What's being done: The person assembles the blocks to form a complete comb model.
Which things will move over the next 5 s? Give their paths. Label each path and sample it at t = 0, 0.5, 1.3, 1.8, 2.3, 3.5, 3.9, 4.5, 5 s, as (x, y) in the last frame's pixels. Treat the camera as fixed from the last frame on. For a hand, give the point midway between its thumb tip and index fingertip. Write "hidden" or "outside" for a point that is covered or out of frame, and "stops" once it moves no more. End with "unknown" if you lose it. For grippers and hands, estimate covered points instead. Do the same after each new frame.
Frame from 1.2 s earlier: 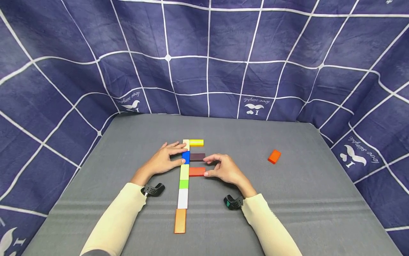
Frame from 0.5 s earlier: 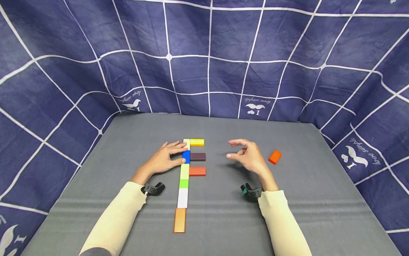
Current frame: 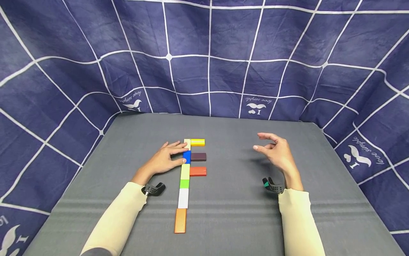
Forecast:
red-orange rectangular block: (276, 157) (276, 157) (276, 157) (276, 156) (276, 155) (267, 150) (257, 149) (229, 152) (209, 166)
right hand: (254, 142) (272, 143) (279, 154) (276, 159) (276, 157) (266, 151) (254, 150) (225, 154) (205, 168)

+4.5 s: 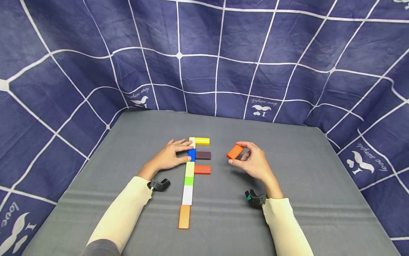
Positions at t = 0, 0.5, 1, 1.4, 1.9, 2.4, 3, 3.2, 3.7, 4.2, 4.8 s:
red-orange rectangular block: (235, 151) (215, 165) (207, 178) (208, 182) (207, 183) (207, 183) (207, 183) (208, 183) (207, 180) (204, 178) (202, 183)
right hand: (231, 154) (211, 166) (202, 180) (203, 185) (208, 184) (213, 181) (208, 184) (208, 185) (208, 183) (205, 182) (203, 188)

